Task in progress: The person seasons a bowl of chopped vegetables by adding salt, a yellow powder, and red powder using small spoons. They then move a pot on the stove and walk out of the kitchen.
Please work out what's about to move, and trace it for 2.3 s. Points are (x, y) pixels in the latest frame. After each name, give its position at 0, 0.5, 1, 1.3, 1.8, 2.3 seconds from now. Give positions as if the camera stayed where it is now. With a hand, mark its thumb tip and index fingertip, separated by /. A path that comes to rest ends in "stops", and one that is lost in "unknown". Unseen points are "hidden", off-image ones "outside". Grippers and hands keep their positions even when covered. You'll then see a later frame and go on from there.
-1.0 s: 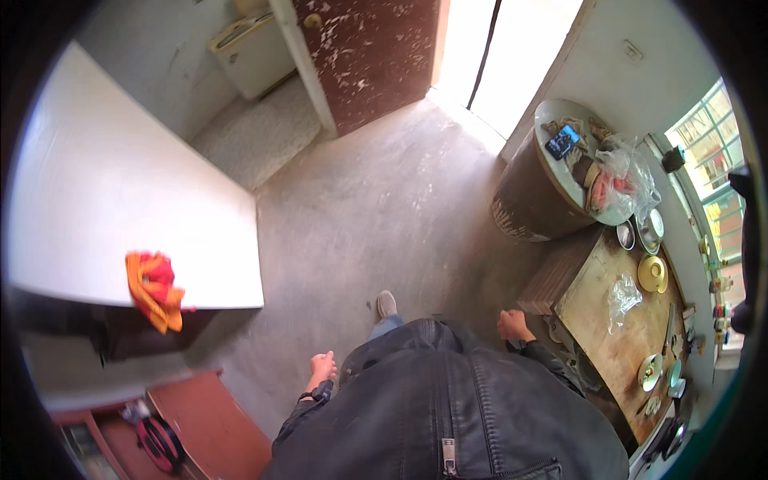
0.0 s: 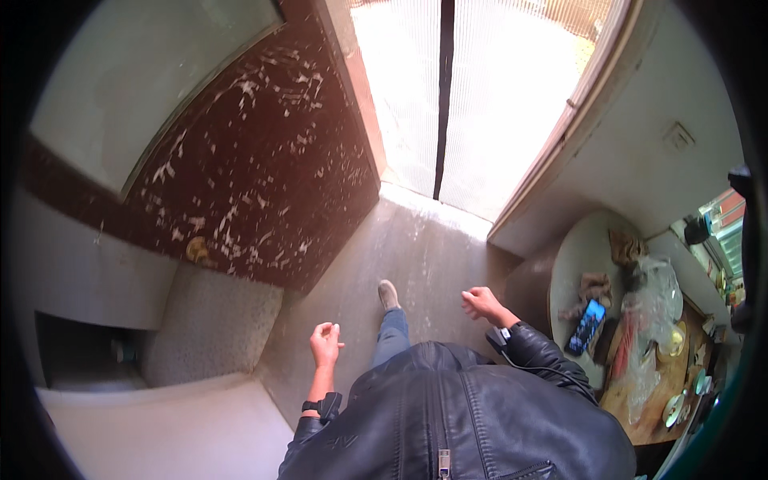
striped mesh door curtain panel: (402, 102) (396, 27) (316, 16) (270, 60) hidden hidden
striped mesh door curtain panel: (510, 114) (536, 81) (628, 160) hidden hidden hidden
left hand: (337, 325)/(334, 324) (431, 109)/(433, 97) (405, 27)/(400, 22) (377, 41)/(368, 39) (371, 47)/(366, 51) (378, 85)/(378, 90)
right hand: (463, 294)/(464, 302) (435, 130)/(438, 132) (509, 71)/(516, 74) (506, 71)/(507, 76) (478, 78)/(480, 82) (426, 33)/(428, 37)

